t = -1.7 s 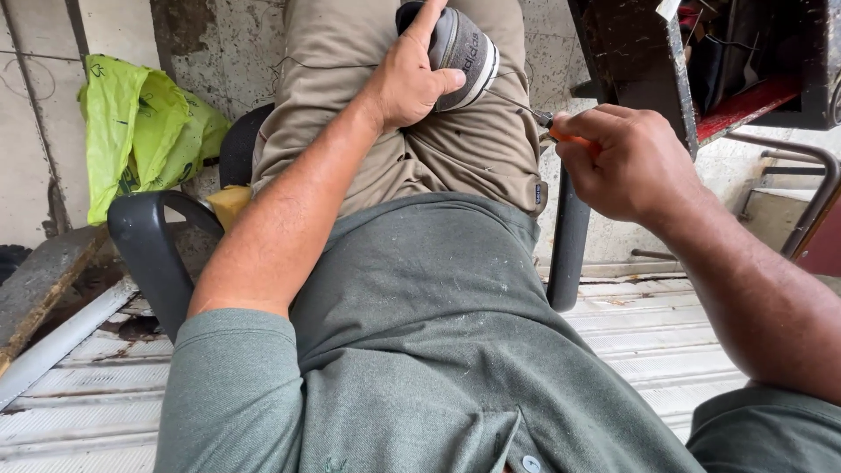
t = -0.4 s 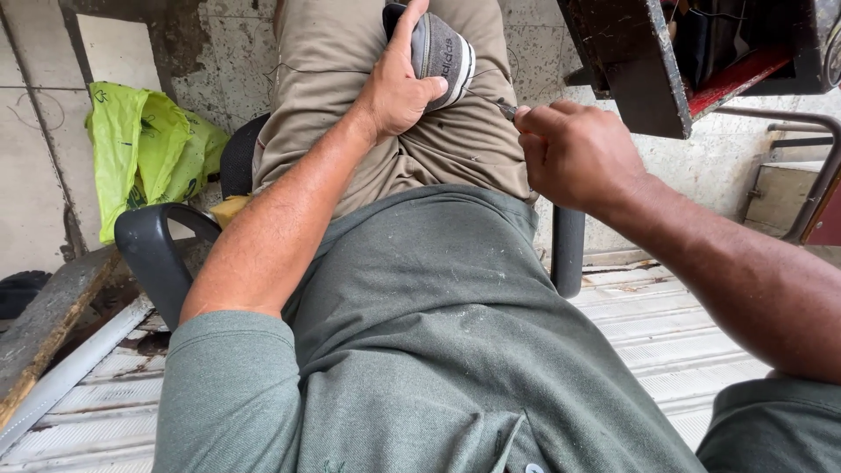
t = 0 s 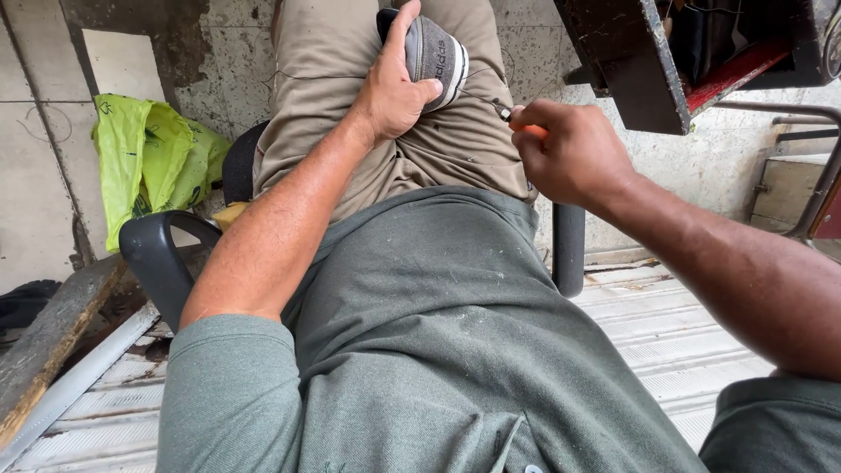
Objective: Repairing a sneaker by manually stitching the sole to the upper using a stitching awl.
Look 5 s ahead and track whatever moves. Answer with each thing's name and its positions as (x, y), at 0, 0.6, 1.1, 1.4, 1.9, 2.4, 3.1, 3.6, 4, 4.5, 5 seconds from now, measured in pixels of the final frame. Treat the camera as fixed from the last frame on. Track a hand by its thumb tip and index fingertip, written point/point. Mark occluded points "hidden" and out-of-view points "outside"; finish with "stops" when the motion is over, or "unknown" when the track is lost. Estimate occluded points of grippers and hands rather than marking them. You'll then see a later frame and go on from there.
gray Adidas sneaker: (431, 58) (431, 59) (430, 59) (433, 58) (429, 58) (426, 59) (446, 41) (446, 44) (442, 38) (432, 52) (441, 65)
orange-handled stitching awl: (520, 122) (514, 117) (512, 115) (516, 114) (509, 113) (508, 113) (593, 49) (587, 37) (581, 36) (579, 47) (578, 51)
left hand: (435, 86)/(416, 3) (433, 86)/(414, 3) (431, 84)/(414, 5) (431, 84)/(415, 0) (429, 84)/(411, 1) (425, 85)/(410, 4) (485, 29)/outside (494, 31)/outside (496, 53)/outside (487, 84)/outside (446, 84)/(439, 17)
right hand: (523, 131)/(510, 128) (516, 122)/(498, 109) (516, 126)/(498, 105) (521, 119)/(505, 115) (508, 126)/(499, 117) (518, 134)/(499, 113) (532, 40)/(528, 39) (513, 37)/(541, 35) (521, 35)/(529, 31) (526, 45)/(537, 43) (522, 56)/(556, 56)

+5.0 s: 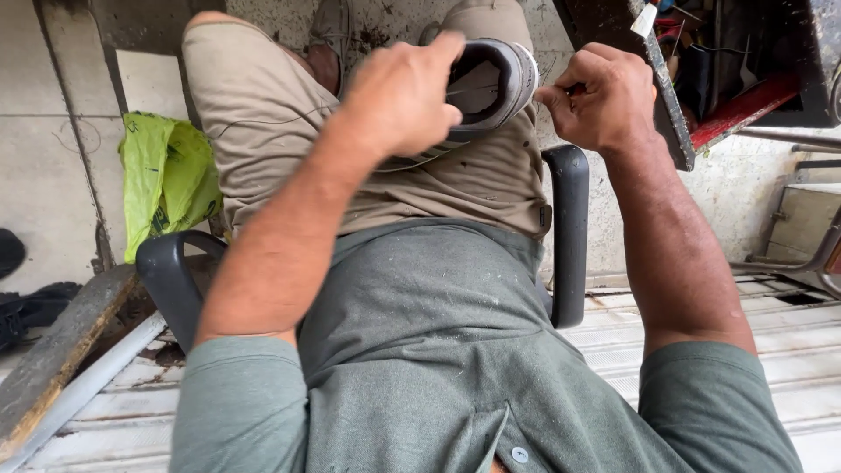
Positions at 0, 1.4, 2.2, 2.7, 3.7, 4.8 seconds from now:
gray Adidas sneaker: (453, 102) (445, 87) (459, 77) (473, 70) (461, 61) (445, 82)
orange-handled stitching awl: (589, 89) (604, 96) (610, 82) (654, 99) (680, 151) (475, 222)
thin dark stitching thread: (468, 92) hidden hidden (543, 84) hidden (523, 104)
left hand: (457, 120)/(453, 57) (505, 120)/(466, 116) (503, 110)/(446, 104) (505, 115)/(466, 84) (485, 110)/(441, 32) (443, 90)/(421, 57)
right hand: (534, 92)/(567, 93) (538, 76)/(559, 86) (492, 92)/(548, 79) (590, 96)/(588, 107) (677, 181)/(645, 164) (560, 55)/outside

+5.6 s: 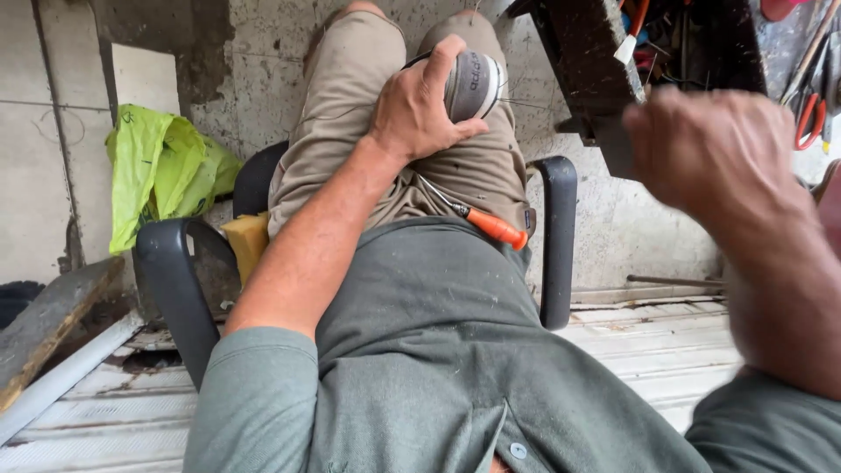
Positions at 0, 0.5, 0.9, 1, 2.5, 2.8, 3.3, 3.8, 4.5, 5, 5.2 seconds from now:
gray Adidas sneaker: (465, 87) (437, 103) (437, 103) (437, 103) (448, 102) (448, 104) (449, 99) (449, 110) (444, 124) (435, 115) (440, 115)
thin dark stitching thread: (539, 108) (530, 90) (577, 101) (566, 76) (404, 164) (396, 171) hidden hidden hidden hidden hidden
left hand: (481, 132)/(459, 51) (344, 59)/(326, 7) (91, 140)/(73, 85) (189, 88)/(131, 52) (331, 229)/(321, 261) (314, 237)/(309, 269) (338, 97)/(351, 89) (432, 88)/(432, 88) (426, 195)/(373, 174) (497, 132)/(482, 128) (497, 109)/(495, 109)
right hand: (627, 113)/(679, 135) (622, 73)/(655, 50) (812, 113)/(794, 132) unknown

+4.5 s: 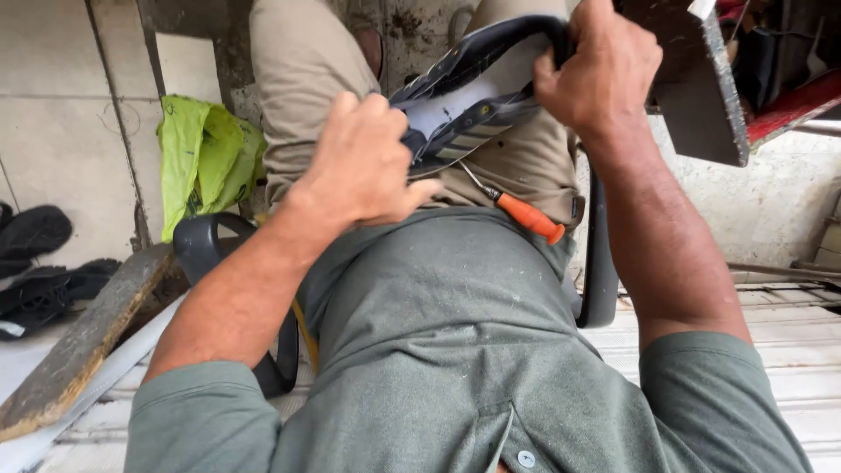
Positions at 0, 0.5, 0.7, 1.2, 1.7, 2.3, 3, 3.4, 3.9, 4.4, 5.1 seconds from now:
gray Adidas sneaker: (473, 95) (462, 85) (466, 86) (462, 100) (471, 102) (470, 100) (484, 45) (460, 50) (477, 59) (481, 57) (484, 57)
orange-handled stitching awl: (515, 208) (515, 208) (515, 208) (515, 208) (515, 208) (515, 208) (522, 209) (600, 170) (620, 109) (619, 122) (622, 114)
thin dark stitching thread: hidden hidden hidden (420, 93) (462, 66) (518, 31) hidden hidden hidden hidden hidden
left hand: (447, 180)/(392, 157) (531, 104)/(512, 100) (528, 78)/(525, 79) (206, 29)/(111, 20) (210, 326)/(210, 294) (478, 58)/(520, 38) (494, 72)/(495, 44) outside/(482, 6) (469, 15)/(494, 4) (472, 14)/(496, 2) (473, 11)/outside

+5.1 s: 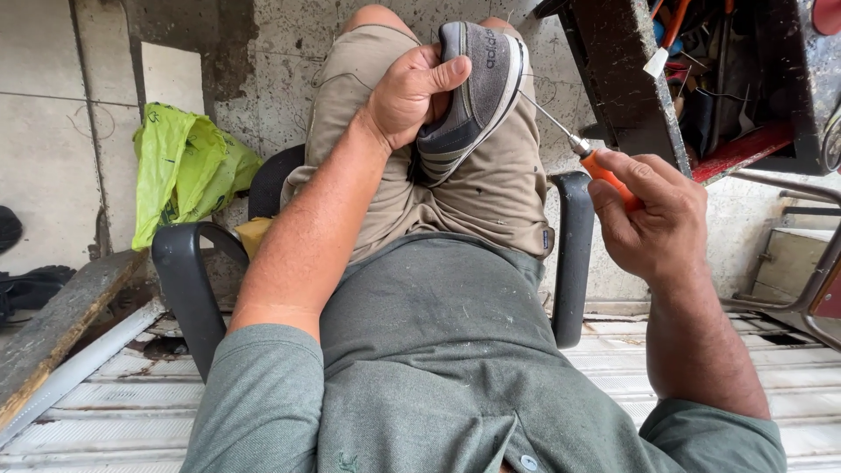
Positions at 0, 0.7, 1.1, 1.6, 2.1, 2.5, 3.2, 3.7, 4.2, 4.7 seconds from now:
gray Adidas sneaker: (473, 100) (478, 95) (479, 87) stops
orange-handled stitching awl: (594, 160) (605, 111) (604, 95) (597, 93) (597, 92) (598, 100) (596, 92) stops
left hand: (468, 62)/(492, 49) (484, 67)/(505, 67) (488, 74)/(503, 82) (488, 77)/(500, 76) (488, 77)/(498, 78) (486, 76)/(500, 74) (489, 73)/(502, 70) (493, 76)/(505, 66) (493, 77)/(499, 76) (492, 78)/(505, 62)
right hand: (600, 178)/(595, 158) (622, 118)/(605, 115) (628, 124)/(606, 111) (614, 125)/(597, 115) (612, 127)/(591, 109) (608, 132)/(587, 113) (602, 127)/(584, 110) (610, 122)/(590, 111) (606, 120)/(585, 106) (602, 123)/(582, 100)

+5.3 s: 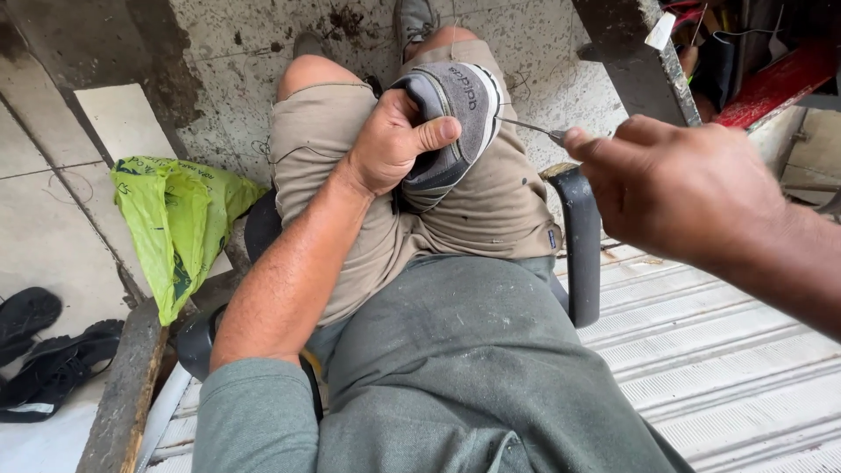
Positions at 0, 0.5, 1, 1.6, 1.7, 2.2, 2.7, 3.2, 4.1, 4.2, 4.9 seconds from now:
gray Adidas sneaker: (449, 131) (456, 131) (451, 127) (452, 145) (453, 136) (452, 137) (464, 147) (445, 153) stops
orange-handled stitching awl: (583, 145) (554, 141) (579, 153) (584, 142) (582, 136) (581, 102) (597, 111) (592, 112) stops
left hand: (461, 125)/(472, 90) (465, 132)/(473, 114) (467, 132)/(454, 127) (473, 128)/(464, 107) (473, 120)/(458, 101) (464, 80)/(432, 89) (415, 128)/(410, 70) (397, 99)/(383, 57) unknown
right hand: (600, 169)/(575, 142) (564, 158)/(549, 137) (525, 132)/(519, 135) (500, 119)/(535, 120) (501, 111)/(532, 110) (510, 107)/(523, 102) (523, 106)/(538, 101) (520, 93)/(531, 94) (517, 90)/(530, 94) stops

